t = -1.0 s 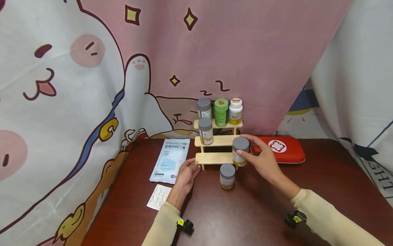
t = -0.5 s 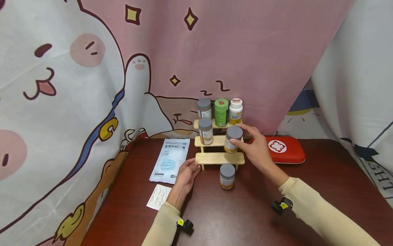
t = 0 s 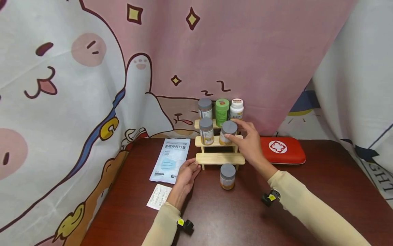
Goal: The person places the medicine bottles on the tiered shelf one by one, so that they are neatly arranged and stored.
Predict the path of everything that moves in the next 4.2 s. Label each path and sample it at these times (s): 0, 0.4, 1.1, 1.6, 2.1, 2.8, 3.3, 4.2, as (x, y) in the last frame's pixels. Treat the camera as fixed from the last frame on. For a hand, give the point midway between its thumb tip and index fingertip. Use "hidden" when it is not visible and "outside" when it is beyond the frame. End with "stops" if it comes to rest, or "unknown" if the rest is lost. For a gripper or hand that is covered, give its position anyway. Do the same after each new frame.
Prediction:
right hand: (233, 127) (229, 126) (228, 124) (229, 124) (234, 132) (233, 156) (233, 169) (232, 172)

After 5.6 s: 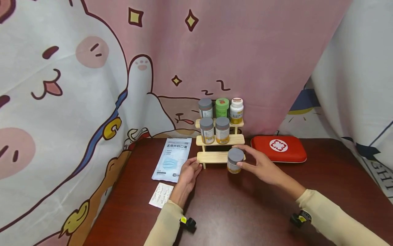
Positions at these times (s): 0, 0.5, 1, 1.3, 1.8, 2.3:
gray-lidded medicine bottle: (235, 161) (241, 146) (240, 132) (238, 131) stops
right hand: (240, 156) (246, 141) (246, 128) (244, 127) stops

